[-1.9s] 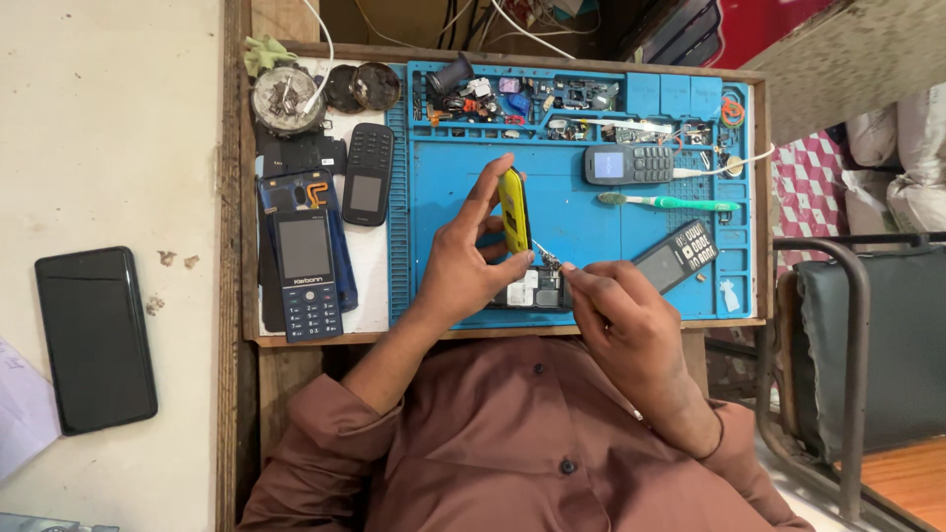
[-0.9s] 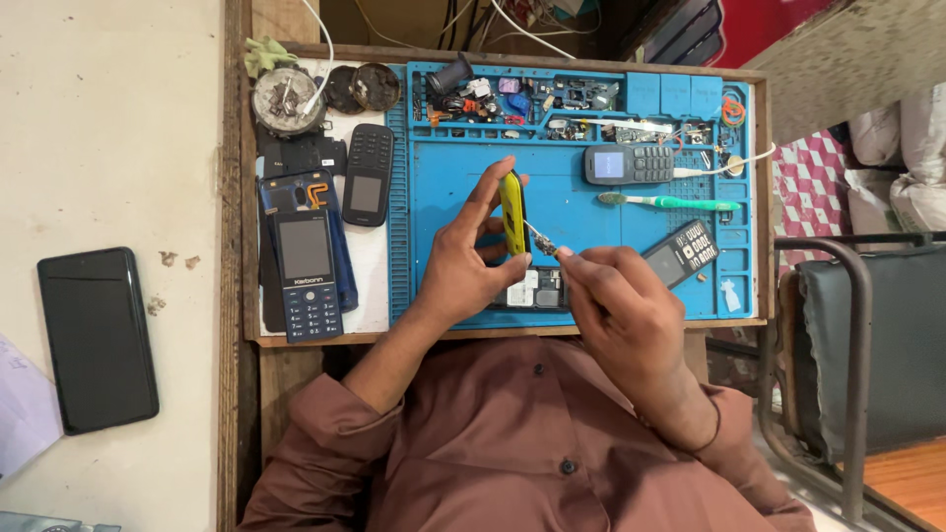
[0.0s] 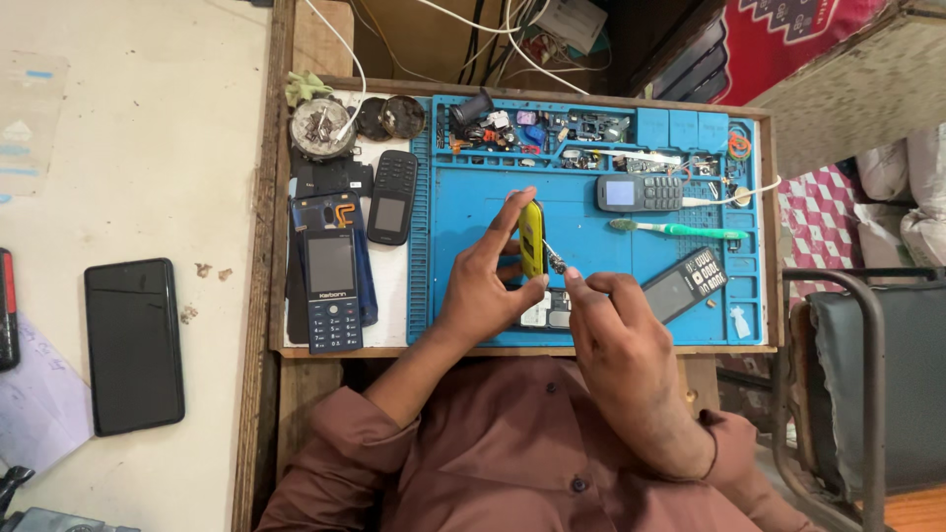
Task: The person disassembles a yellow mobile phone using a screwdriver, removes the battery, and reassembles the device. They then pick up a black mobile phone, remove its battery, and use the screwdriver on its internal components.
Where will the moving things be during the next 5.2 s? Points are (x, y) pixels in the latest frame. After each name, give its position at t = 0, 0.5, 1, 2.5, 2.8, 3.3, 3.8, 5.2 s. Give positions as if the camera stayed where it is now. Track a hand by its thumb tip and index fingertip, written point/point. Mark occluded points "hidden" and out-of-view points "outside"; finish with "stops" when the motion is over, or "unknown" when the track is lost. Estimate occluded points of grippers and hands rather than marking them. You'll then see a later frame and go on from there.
left hand: (548, 284)/(526, 188) (549, 280)/(526, 186) (548, 281)/(533, 189) (549, 276)/(528, 193) (550, 275)/(530, 195) (546, 271)/(524, 193) (548, 271)/(525, 195) (555, 277)/(542, 200)
right hand: (574, 304)/(570, 273) (569, 287)/(571, 274) (572, 291)/(575, 273) (575, 288)/(577, 276) (569, 295)/(571, 279) (567, 290)/(572, 280) (568, 286)/(572, 276) (594, 316)/(584, 277)

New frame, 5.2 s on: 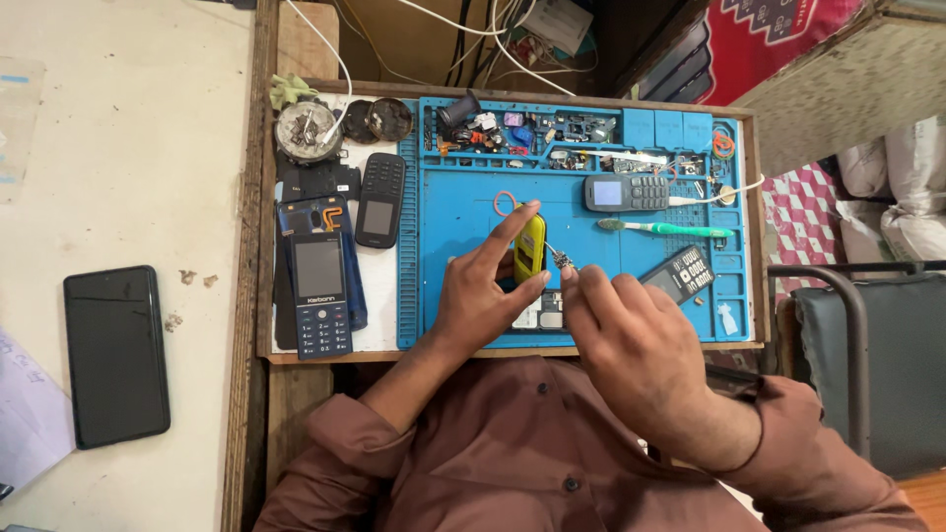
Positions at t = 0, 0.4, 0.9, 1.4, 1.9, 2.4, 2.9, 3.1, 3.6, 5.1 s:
yellow-handled screwdriver: (571, 272) (569, 277) (562, 278) (563, 277) (553, 274) (546, 271) (544, 274) (545, 277) (544, 275) (590, 268)
left hand: (548, 279)/(533, 203) (549, 281)/(531, 203) (540, 277)/(518, 202) (540, 276)/(518, 204) (538, 273)/(509, 200) (534, 269)/(501, 198) (538, 268)/(506, 197) (535, 270)/(505, 197) (537, 270)/(506, 198) (541, 276)/(516, 203)
right hand: (587, 317)/(576, 278) (573, 298)/(571, 278) (567, 308)/(561, 275) (562, 304)/(568, 277) (557, 290)/(561, 268) (548, 289)/(550, 262) (552, 286)/(542, 265) (552, 286)/(543, 265) (550, 286)/(543, 263) (575, 274)/(575, 255)

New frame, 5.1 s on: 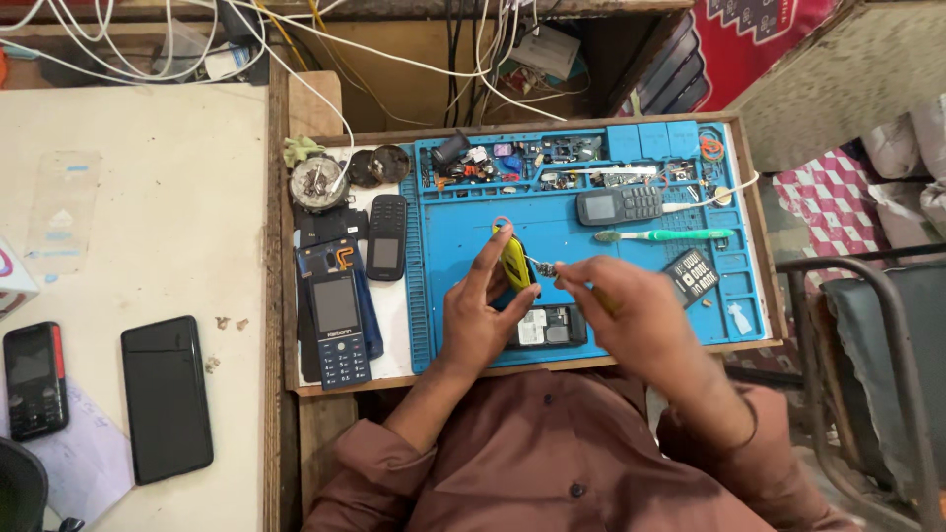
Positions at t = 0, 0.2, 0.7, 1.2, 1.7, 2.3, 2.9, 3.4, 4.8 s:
yellow and black mobile phone: (514, 262) (512, 263) (494, 259) (488, 258) (514, 265) (532, 283) (536, 287) (536, 285) (500, 260)
yellow-handled screwdriver: (573, 279) (545, 285) (587, 283) (554, 273) stops
left hand: (538, 291)/(505, 225) (533, 289)/(496, 225) (513, 279)/(466, 214) (505, 282)/(460, 212) (535, 309)/(499, 225) (548, 324)/(522, 241) (549, 325)/(530, 249) (545, 323)/(528, 245) (509, 284)/(473, 211)
right hand: (560, 286)/(559, 268) (550, 308)/(543, 280) (587, 292)/(582, 276) (562, 287)/(545, 271) (557, 307)/(558, 262) (547, 300)/(544, 253) (554, 301)/(542, 250) (550, 296)/(543, 247) (523, 312)/(521, 270)

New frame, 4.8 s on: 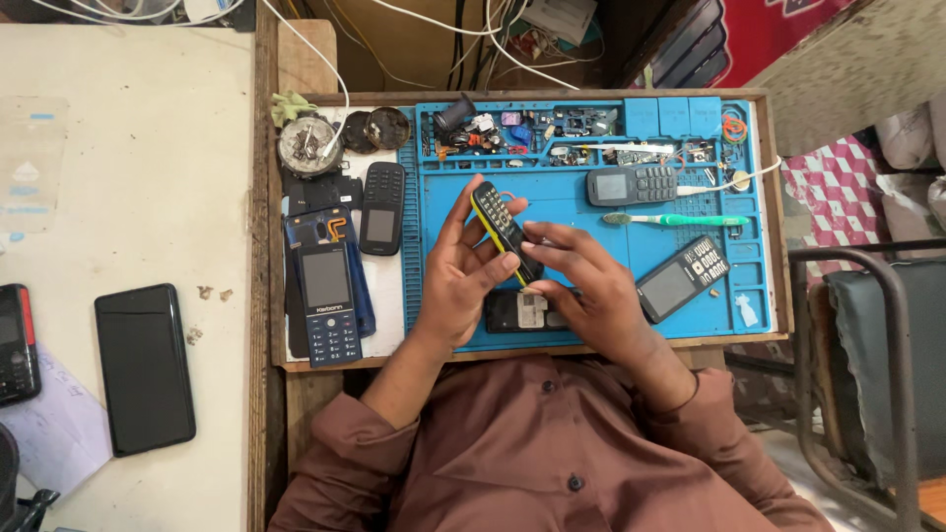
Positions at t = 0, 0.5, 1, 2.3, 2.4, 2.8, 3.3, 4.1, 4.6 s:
yellow and black mobile phone: (506, 233) (508, 234) (503, 228) (539, 262) stops
left hand: (514, 260)/(479, 178) (517, 266)/(485, 180) (517, 262)/(473, 175) (550, 303)/(540, 216) (551, 303)/(542, 217) (550, 301)/(544, 218) (546, 294)/(544, 217) stops
right hand: (528, 289)/(528, 245) (526, 281)/(533, 249) (531, 278)/(546, 245) (552, 275)/(555, 220) (553, 276)/(554, 222) (555, 274)/(553, 217) (549, 267)/(546, 214) stops

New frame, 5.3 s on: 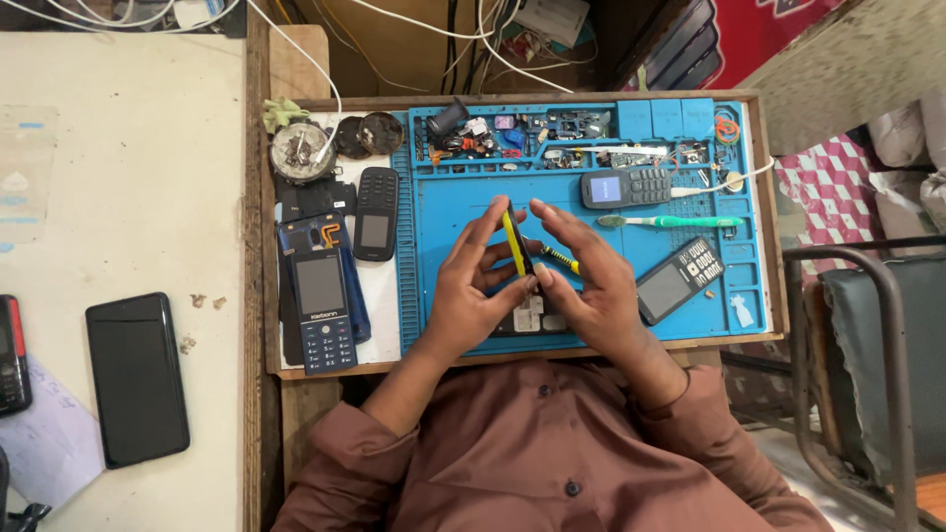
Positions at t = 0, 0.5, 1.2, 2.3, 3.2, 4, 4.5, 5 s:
yellow and black mobile phone: (517, 244) (509, 241) (535, 262) (519, 256) (541, 280) (574, 313) (564, 299) (565, 305)
left hand: (535, 282)/(503, 199) (518, 278)/(480, 188) (477, 246)/(522, 254) (519, 284)/(516, 235) (522, 298)/(543, 262) (545, 317)/(564, 288) (556, 319)/(552, 291) (544, 318)/(555, 284)
right hand: (539, 269)/(543, 211) (523, 309)/(543, 227) (577, 266)/(572, 237) (532, 284)/(537, 220) (558, 287)/(557, 271) (582, 332)/(578, 301) (587, 292)/(572, 282) (569, 323)/(569, 288)

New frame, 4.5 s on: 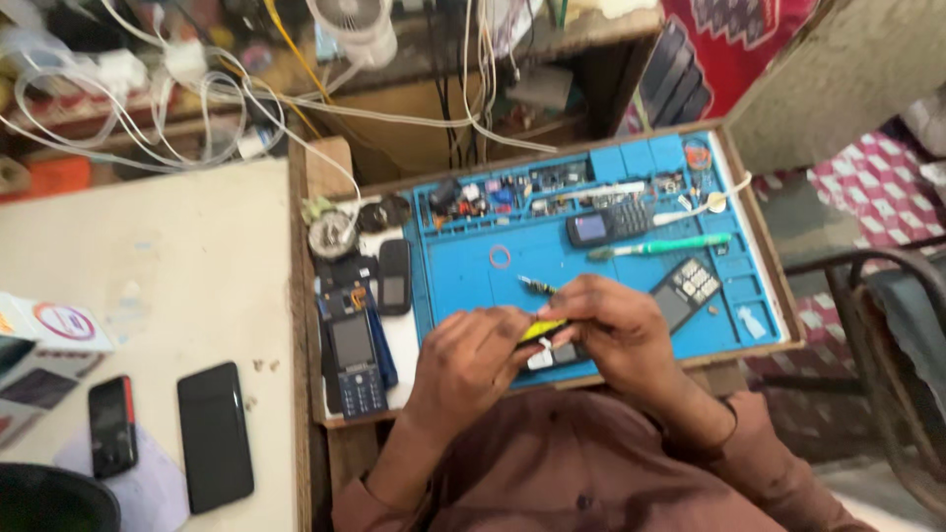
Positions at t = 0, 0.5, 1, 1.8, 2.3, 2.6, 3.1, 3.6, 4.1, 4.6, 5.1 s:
left hand: (536, 347)/(526, 322) (527, 348)/(526, 316) (532, 353)/(529, 323) (529, 355)/(534, 324) (531, 352)/(527, 333) (526, 344)/(525, 299) (525, 340)/(529, 311) (529, 363)/(518, 324) (510, 342)/(522, 334) (500, 334)/(502, 327) (504, 336)/(504, 330)
right hand: (568, 321)/(547, 313) (548, 349)/(541, 318) (542, 342)/(545, 324) (559, 336)/(558, 324) (545, 353)/(554, 315) (542, 351)/(554, 303) (552, 330)/(548, 303) (554, 344)/(538, 312) (558, 361)/(555, 330) (558, 362)/(547, 320) (571, 335)/(566, 317)

